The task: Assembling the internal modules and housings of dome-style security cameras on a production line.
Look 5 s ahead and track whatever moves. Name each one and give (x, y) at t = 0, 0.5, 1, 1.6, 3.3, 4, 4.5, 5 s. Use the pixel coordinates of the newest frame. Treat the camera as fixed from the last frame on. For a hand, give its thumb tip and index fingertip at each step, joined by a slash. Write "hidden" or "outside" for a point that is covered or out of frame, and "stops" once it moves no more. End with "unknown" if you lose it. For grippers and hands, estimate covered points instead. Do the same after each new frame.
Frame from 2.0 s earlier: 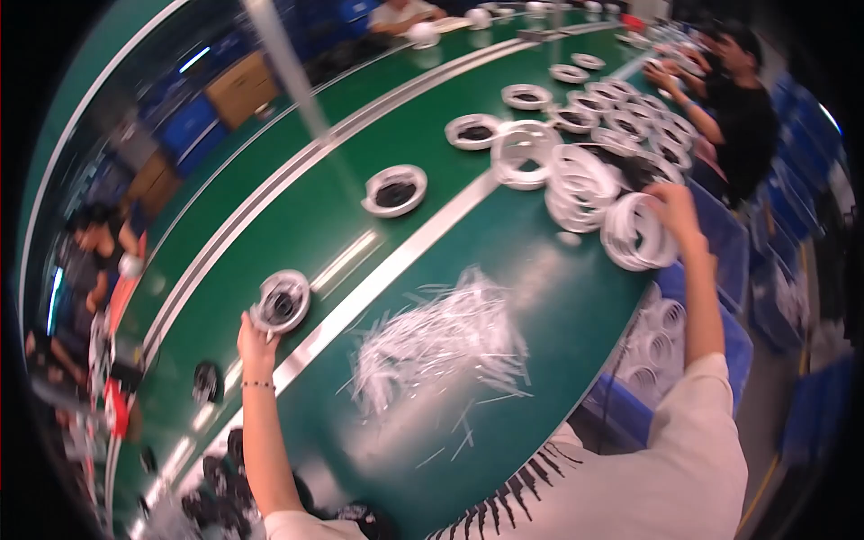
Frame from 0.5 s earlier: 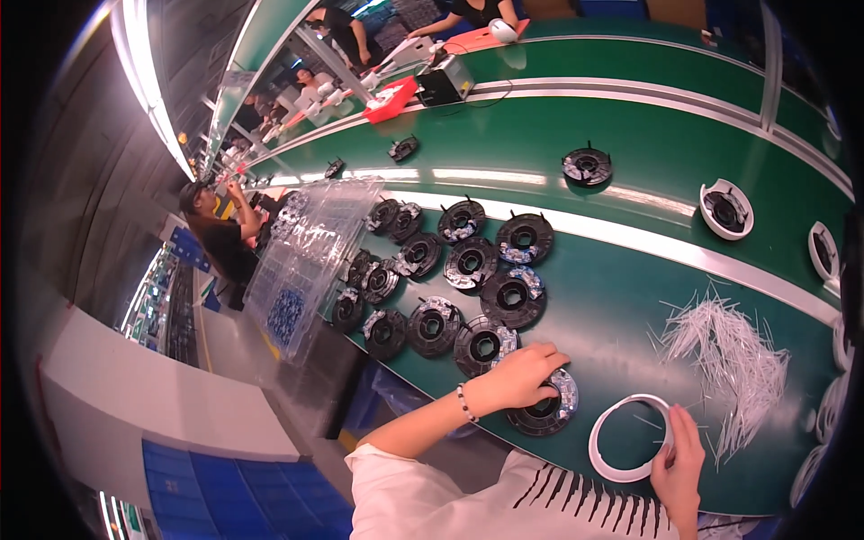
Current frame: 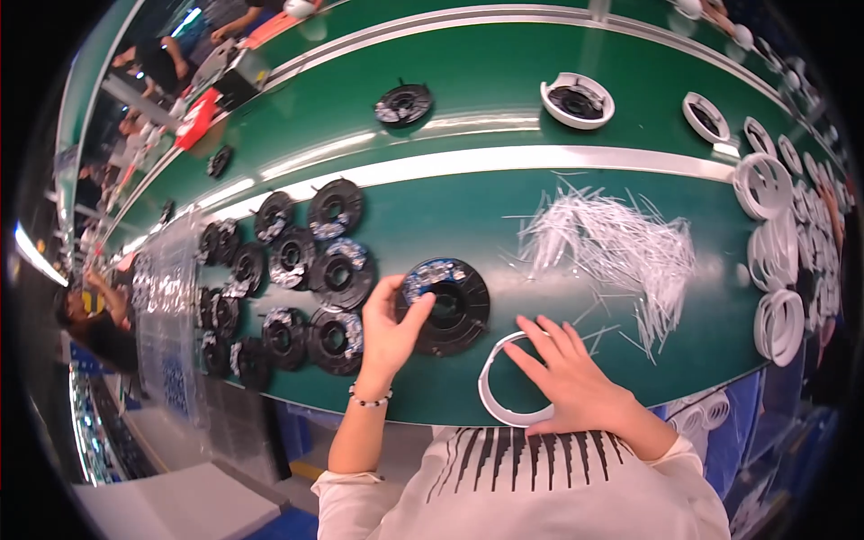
white housing ring: (521, 379) (540, 344) (556, 366) (567, 339) (541, 307) (497, 84) stops
black round camera module: (443, 306) (500, 360) (500, 386) (510, 356) (538, 311) (498, 84) stops
white housing ring: (782, 325) (782, 325) (782, 325) (782, 325) (782, 325) (780, 328) (771, 316) (721, 318)
black round camera module: (402, 104) (402, 104) (402, 104) (402, 104) (402, 104) (402, 104) (577, 90) (615, 138)
left hand: (432, 297)/(420, 279) (515, 336)/(515, 304) (446, 339)/(526, 340) (455, 306)/(532, 302) (505, 258)/(539, 260) (398, 67)/(400, 73) (557, 94)/(539, 84) (571, 152)/(566, 113)
right hand: (535, 427)/(514, 346) (533, 413)/(570, 283) (545, 438)/(583, 309) (548, 419)/(603, 277) (556, 377)/(578, 335) (792, 312)/(798, 289) (793, 317)/(797, 312) (734, 324)/(750, 295)

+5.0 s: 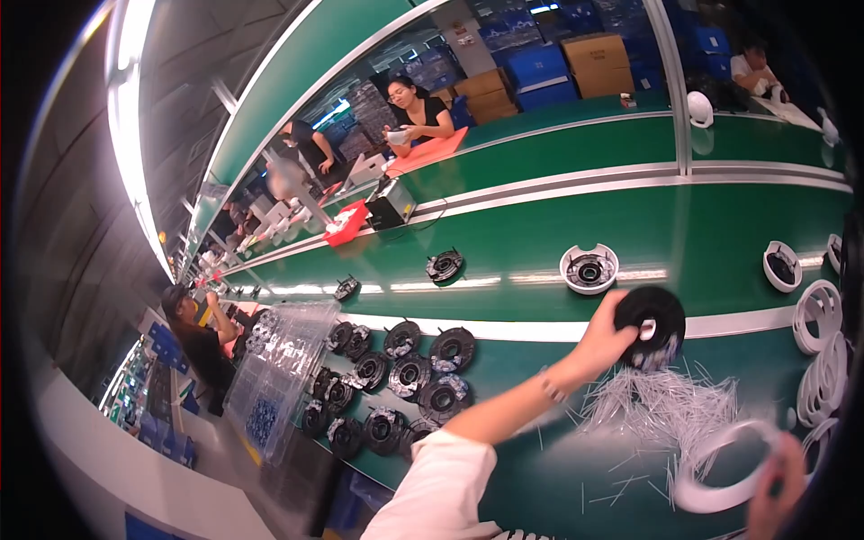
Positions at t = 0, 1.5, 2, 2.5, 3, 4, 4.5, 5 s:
white housing ring: (729, 466) (571, 443) (556, 449) (558, 457) (553, 454) (666, 304) (705, 292) (705, 292)
black round camera module: (649, 325) (565, 439) (551, 448) (552, 456) (551, 451) (657, 304) (705, 292) (705, 292)
black round camera module: (445, 266) (445, 266) (445, 266) (445, 266) (445, 266) (445, 266) (568, 255) (571, 258)
left hand: (631, 330)/(632, 297) (529, 471)/(562, 422) (521, 415)/(566, 410) (528, 423)/(564, 426) (510, 411)/(564, 423) (557, 267)/(578, 266) (571, 239)/(566, 232) (562, 261)/(552, 243)
right hand: (745, 470)/(762, 442) (546, 494)/(618, 412) (539, 502)/(603, 414) (554, 510)/(595, 417) (551, 502)/(576, 420) (789, 432)/(807, 410) unknown

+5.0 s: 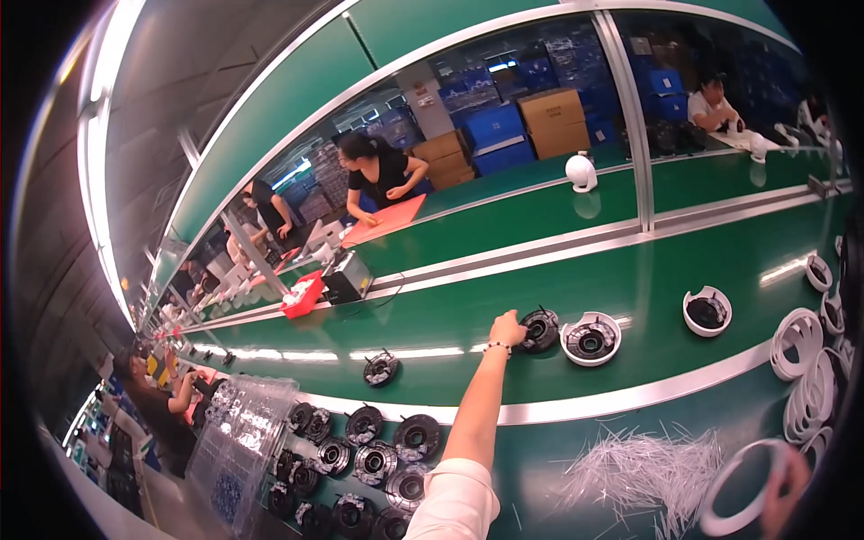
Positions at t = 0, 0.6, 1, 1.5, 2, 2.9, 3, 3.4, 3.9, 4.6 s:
white housing ring: (749, 487) (559, 524) (552, 526) (561, 525) (570, 524) (556, 523) (572, 514) (572, 513) (592, 510) (576, 518)
black round camera module: (537, 329) (521, 397) (455, 497) (515, 481) (497, 484) (543, 508) (544, 502) (557, 499) (560, 505) (568, 511)
left hand: (527, 330)/(517, 312) (505, 396)/(519, 377) (429, 500)/(442, 490) (491, 506)/(495, 470) (475, 508)/(481, 477) (508, 477)/(556, 472) (509, 483)/(556, 471) (527, 484)/(569, 460) (523, 489)/(570, 462) (497, 479)/(577, 461)
right hand: (759, 473)/(767, 449) outside/(592, 518) outside/(579, 518) unknown

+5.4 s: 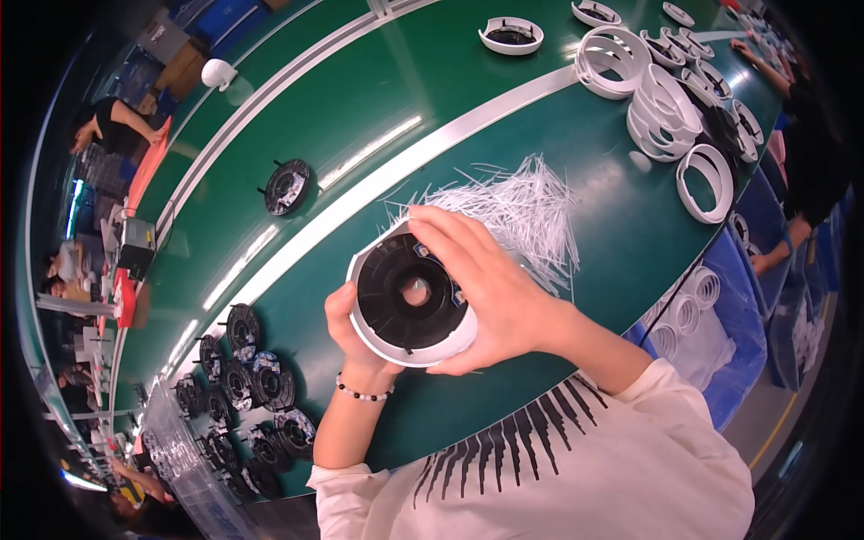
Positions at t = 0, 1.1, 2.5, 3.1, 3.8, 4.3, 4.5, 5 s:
white housing ring: (412, 293) (462, 59) stops
black round camera module: (412, 290) (432, 65) stops
white housing ring: (705, 182) (705, 192) (420, 369) (436, 290) (402, 298) (403, 283) (396, 294) (392, 301)
black round camera module: (288, 186) (288, 186) (329, 286) (357, 270) (386, 302) (384, 298) (378, 301) (382, 305)
left hand: (335, 283)/(399, 239) (321, 114)/(306, 107) (299, 297)/(279, 271) (371, 298)/(334, 268) (321, 282)/(379, 252) (330, 288)/(368, 250) (317, 287)/(357, 245) (295, 300)/(369, 253)
right hand: (443, 347)/(422, 222) (721, 162)/(726, 159) (438, 417)/(401, 327) (448, 365)/(469, 223) (416, 367)/(415, 228) (423, 361)/(409, 210) (414, 358)/(383, 232) (415, 358)/(376, 245)

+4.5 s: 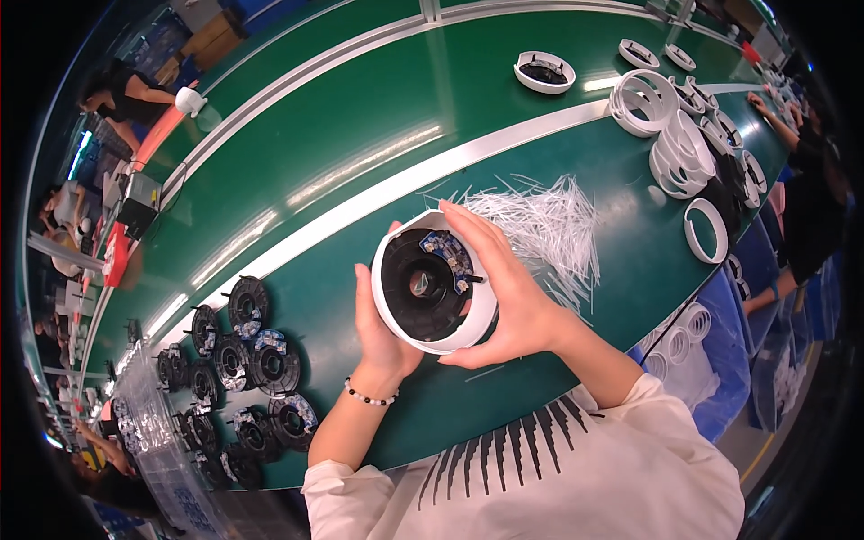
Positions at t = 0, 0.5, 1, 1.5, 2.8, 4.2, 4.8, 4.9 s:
white housing ring: (435, 282) (429, 289) (428, 292) (359, 165) (462, 56) stops
black round camera module: (424, 283) (425, 290) (434, 290) (352, 169) (462, 56) stops
white housing ring: (705, 231) (705, 231) (705, 231) (705, 231) (457, 389) (430, 321) (446, 311) (450, 309)
black round camera module: (293, 421) (293, 421) (293, 421) hidden (323, 420) (420, 314) (447, 316) (453, 313)
left hand: (358, 262)/(403, 228) (332, 272)/(416, 237) (381, 281)/(422, 246) (296, 181)/(314, 165) (329, 410)/(298, 395) (372, 312)/(408, 279) (394, 283)/(439, 266) (399, 281)/(444, 263)
right hand: (451, 346)/(451, 213) (450, 347)/(442, 224) (430, 347)/(466, 232) (672, 224)/(693, 206) (458, 435)/(426, 388) (427, 384)/(455, 263) (452, 370)/(457, 248) (455, 365)/(459, 254)

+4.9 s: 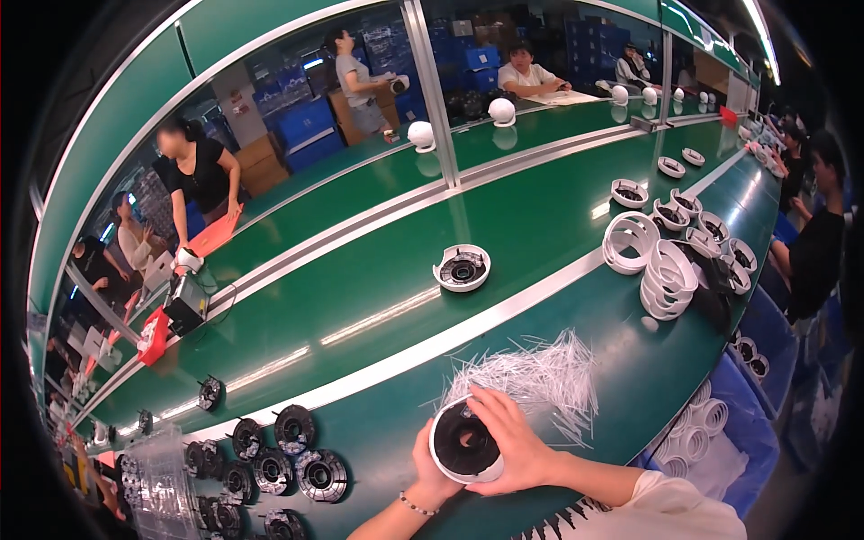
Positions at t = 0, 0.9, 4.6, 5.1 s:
white housing ring: (467, 440) (462, 435) (469, 278) (469, 278)
black round camera module: (466, 439) (461, 429) (466, 278) (466, 278)
left hand: (428, 420)/(463, 407) (408, 418)/(463, 404) unknown

